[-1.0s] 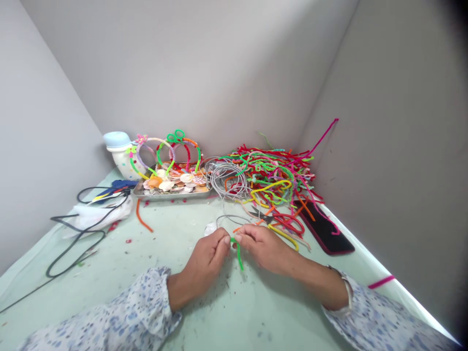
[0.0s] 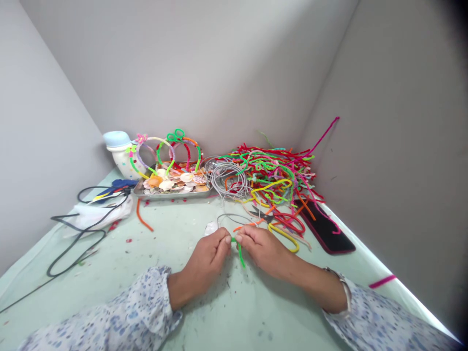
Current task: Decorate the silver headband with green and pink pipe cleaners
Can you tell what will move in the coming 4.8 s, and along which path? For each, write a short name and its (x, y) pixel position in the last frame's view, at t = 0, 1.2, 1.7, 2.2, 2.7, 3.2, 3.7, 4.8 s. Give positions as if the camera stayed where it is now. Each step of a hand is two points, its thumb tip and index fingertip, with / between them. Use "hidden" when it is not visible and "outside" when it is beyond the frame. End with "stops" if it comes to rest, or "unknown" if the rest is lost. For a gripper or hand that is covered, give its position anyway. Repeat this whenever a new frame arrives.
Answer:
green pipe cleaner: (238, 247) (234, 246) (232, 241) (233, 245) (233, 245) (232, 244) (231, 239) (231, 234)
left hand: (230, 237)/(228, 255) (231, 236)/(230, 247) (227, 230)/(226, 244) (230, 231)/(232, 238) (230, 234)/(231, 241) (230, 235)/(233, 241) (231, 236)/(232, 242) (230, 237)/(230, 246)
right hand: (237, 235)/(241, 249) (235, 235)/(236, 248) (240, 238)/(232, 234) (239, 241)/(231, 238) (240, 239)/(233, 239) stops

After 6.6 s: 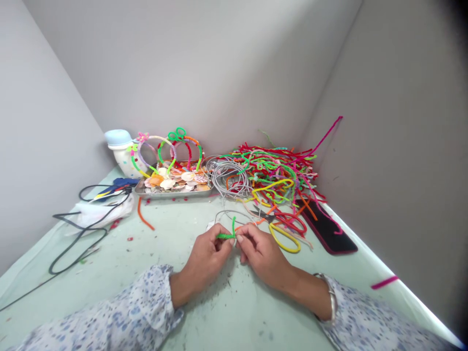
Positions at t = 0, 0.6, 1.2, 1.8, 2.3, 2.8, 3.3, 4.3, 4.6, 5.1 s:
thin silver headband: (234, 214) (234, 214) (232, 215) (231, 215) (237, 206) (237, 209) (240, 206) stops
green pipe cleaner: (231, 235) (231, 235) (230, 233) (227, 229) (228, 232) (228, 231) (233, 228) (234, 223) (235, 225) (233, 230)
left hand: (232, 240)/(230, 245) (234, 239)/(231, 245) (233, 239)/(228, 249) (230, 235)/(227, 243) (230, 237)/(227, 246) (231, 234)/(229, 240) (230, 236)/(232, 230) (232, 237)/(239, 232) stops

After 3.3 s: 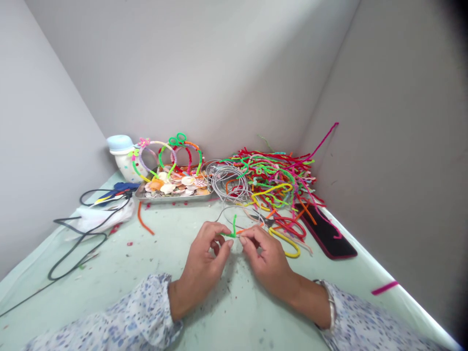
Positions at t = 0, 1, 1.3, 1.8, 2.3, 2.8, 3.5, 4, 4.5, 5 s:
green pipe cleaner: (233, 233) (234, 228) (235, 230) (232, 235) (234, 231) (237, 238) (231, 240) (234, 244) (233, 240) (235, 251)
left hand: (230, 241)/(231, 235) (231, 242)/(239, 236) (231, 241)/(239, 236) (231, 242)/(236, 235) (230, 241)/(236, 237) (230, 240)/(236, 238) (230, 241)/(235, 239) (231, 242)/(235, 248) (230, 238)/(235, 240) (231, 240)/(232, 251)

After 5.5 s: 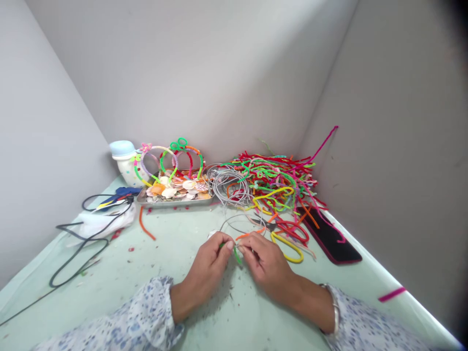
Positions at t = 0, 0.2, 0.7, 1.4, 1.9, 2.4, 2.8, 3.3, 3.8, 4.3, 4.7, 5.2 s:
left hand: (233, 242)/(233, 252) (234, 242)/(231, 257) (234, 243)/(232, 258) (233, 246)/(236, 253) (233, 243)/(235, 246) (232, 246)/(236, 251) (233, 246)/(236, 252) (234, 244)/(234, 256) (236, 248)/(235, 261) (235, 249)/(236, 259) (233, 254)/(238, 252) (232, 252)/(236, 252)

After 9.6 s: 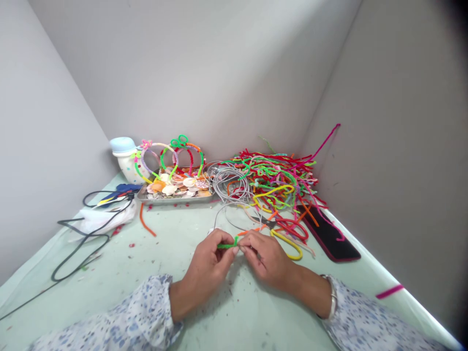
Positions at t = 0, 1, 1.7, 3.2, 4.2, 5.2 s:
right hand: (245, 248)/(239, 250) (245, 244)/(238, 236) (243, 250)/(238, 252) (246, 239)/(242, 244) stops

